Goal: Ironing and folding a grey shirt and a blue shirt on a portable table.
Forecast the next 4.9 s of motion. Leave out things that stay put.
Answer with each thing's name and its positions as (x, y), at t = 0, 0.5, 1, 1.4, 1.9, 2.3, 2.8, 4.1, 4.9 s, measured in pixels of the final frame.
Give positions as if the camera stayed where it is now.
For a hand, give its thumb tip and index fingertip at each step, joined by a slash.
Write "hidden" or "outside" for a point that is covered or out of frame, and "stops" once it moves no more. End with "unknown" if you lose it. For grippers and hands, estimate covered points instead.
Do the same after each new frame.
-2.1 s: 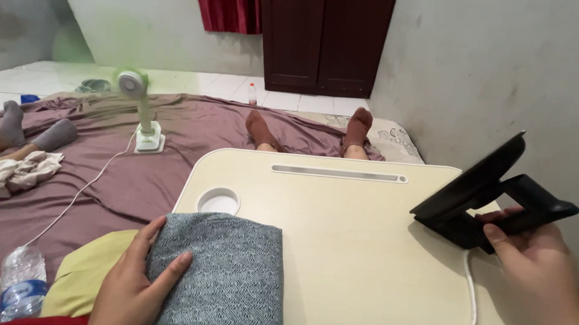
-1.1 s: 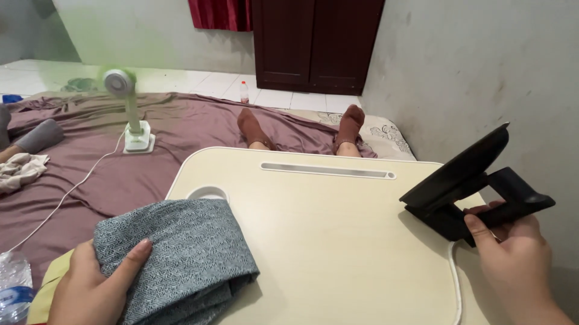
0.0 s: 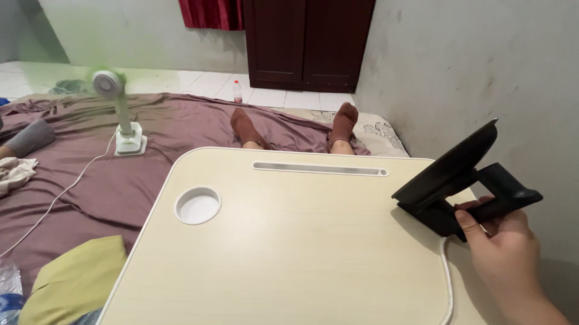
blue button-up shirt: hidden hidden (87, 268) (271, 234) (342, 246) (336, 255) (256, 266) (281, 273) (266, 261)
right hand: (462, 213)/(481, 208) (466, 212)/(484, 206) (465, 210)/(482, 203) (470, 207)/(489, 199) (461, 257)/(482, 230) (427, 291)/(409, 271) (459, 287)/(452, 273) (473, 284)/(457, 221) (404, 226)/(405, 234)

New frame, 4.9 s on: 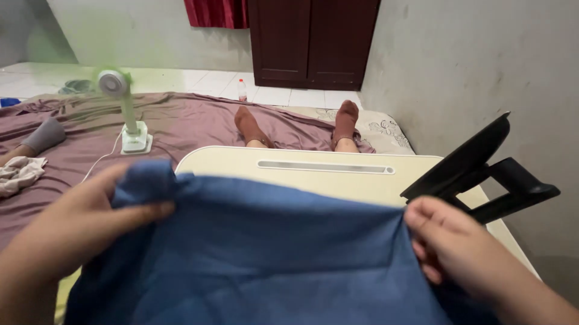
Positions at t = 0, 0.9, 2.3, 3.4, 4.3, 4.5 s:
blue button-up shirt: (271, 257) (286, 236) (282, 259) (259, 267) stops
black clothes iron: (474, 177) (474, 177) (474, 177) (324, 213) (270, 237) (272, 238)
left hand: (170, 212)/(167, 191) (215, 238)/(214, 200) (241, 249)/(234, 203) (237, 250)/(231, 203) (205, 225)/(213, 203) (211, 228)/(218, 206)
right hand: (410, 223)/(411, 231) (368, 307)/(351, 251) (457, 244)/(455, 246) (368, 192)/(357, 162) (284, 224)/(272, 200) (285, 223)/(274, 199)

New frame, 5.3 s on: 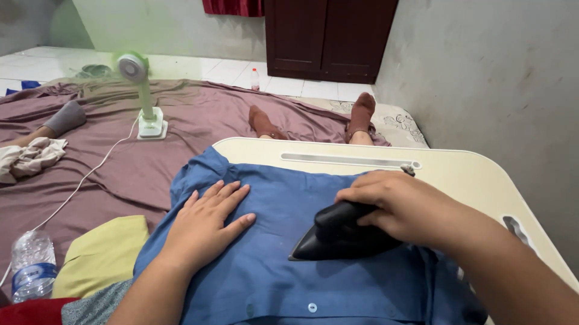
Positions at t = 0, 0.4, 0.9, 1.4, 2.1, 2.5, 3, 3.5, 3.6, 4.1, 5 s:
black clothes iron: (344, 235) (353, 219) (378, 202) (406, 205) (307, 228) (309, 224) (317, 222) (333, 222) (341, 227) (367, 213) (428, 224)
left hand: (251, 219)/(247, 184) (252, 220)/(247, 184) (252, 220)/(246, 184) (251, 220)/(246, 185) (228, 197)/(229, 173) (246, 213)/(246, 180) (252, 220)/(246, 183) stops
right hand: (359, 221)/(333, 193) (371, 206)/(355, 176) (394, 191)/(386, 164) (424, 190)/(419, 162) (339, 210)/(315, 187) (326, 206)/(309, 182) (338, 206)/(320, 184) (357, 207)/(335, 184) (362, 214)/(337, 188) (391, 200)/(372, 170) (457, 209)/(439, 181)

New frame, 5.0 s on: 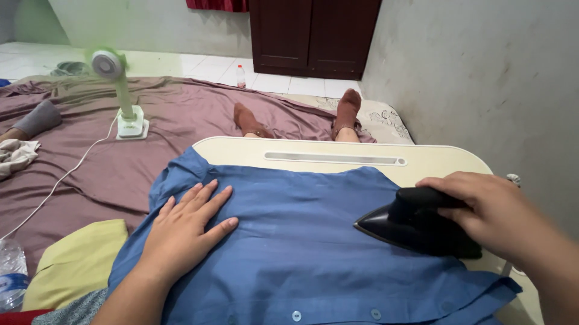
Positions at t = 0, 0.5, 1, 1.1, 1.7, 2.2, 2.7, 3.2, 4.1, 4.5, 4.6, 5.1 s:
black clothes iron: (414, 225) (410, 205) (268, 242) (268, 235) (300, 222) (319, 225) (345, 241) (364, 236) (424, 217) (370, 204) (333, 224) (301, 228)
left hand: (235, 225)/(229, 187) (234, 224)/(229, 186) (192, 205)/(202, 184) (194, 206)/(206, 184) (215, 209)/(219, 192) (226, 218)/(221, 188) (226, 218)/(222, 188) (226, 217)/(222, 188) (226, 216)/(221, 187) (224, 218)/(221, 189) (221, 215)/(221, 189) (225, 221)/(232, 189)
right hand: (442, 210)/(424, 181) (437, 190)/(425, 156) (300, 218)/(263, 198) (299, 218)/(263, 196) (329, 206)/(300, 179) (323, 218)/(308, 186) (356, 233)/(334, 203) (377, 215)/(363, 186) (437, 197)/(440, 176) (398, 196)/(397, 167) (372, 213)/(359, 181) (317, 212)/(308, 187)

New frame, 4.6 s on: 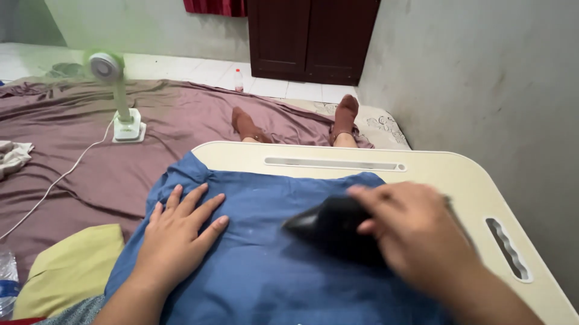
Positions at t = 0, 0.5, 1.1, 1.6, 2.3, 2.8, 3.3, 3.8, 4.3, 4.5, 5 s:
black clothes iron: (337, 230) (304, 234) (330, 225) (337, 250) (334, 224) (338, 204) (348, 198) (361, 190) (406, 182) (415, 183) (428, 183)
left hand: (222, 221)/(221, 194) (226, 226)/(232, 193) (234, 233)/(236, 198) stops
right hand: (375, 220)/(363, 187) (320, 218)/(311, 192) (344, 214)/(335, 191) (339, 214)/(346, 219) (336, 172)/(345, 180) (342, 153)/(346, 151) (349, 139)/(355, 160) (371, 134)/(375, 152) (424, 127)/(429, 144) (436, 130)/(441, 147) (462, 133)/(464, 152)

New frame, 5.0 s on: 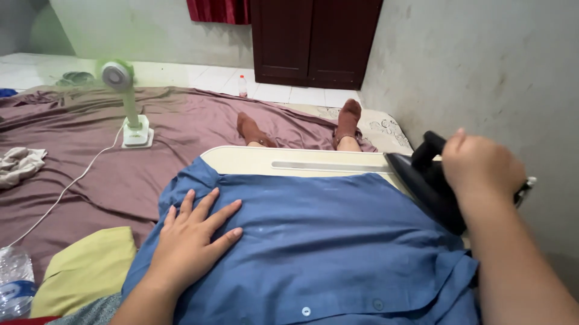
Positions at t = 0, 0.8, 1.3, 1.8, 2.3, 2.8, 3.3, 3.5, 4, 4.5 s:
black clothes iron: (428, 185) (333, 232) (302, 221) (313, 255) (338, 243) (354, 232) (366, 221) (380, 236) (397, 228) (413, 205)
left hand: (239, 235)/(239, 201) (229, 225)/(227, 199) (226, 228)/(226, 203) (233, 230)/(236, 206) (241, 244)/(237, 201) (249, 260)/(237, 201) stops
right hand: (460, 136)/(463, 155) (361, 199)/(365, 206) (294, 169)/(310, 190) (302, 208)/(325, 223) (328, 196)/(346, 208) (349, 188)/(364, 201) (366, 175)/(379, 193) (376, 191)/(392, 205) (401, 181)/(410, 197) (429, 150)/(436, 173)

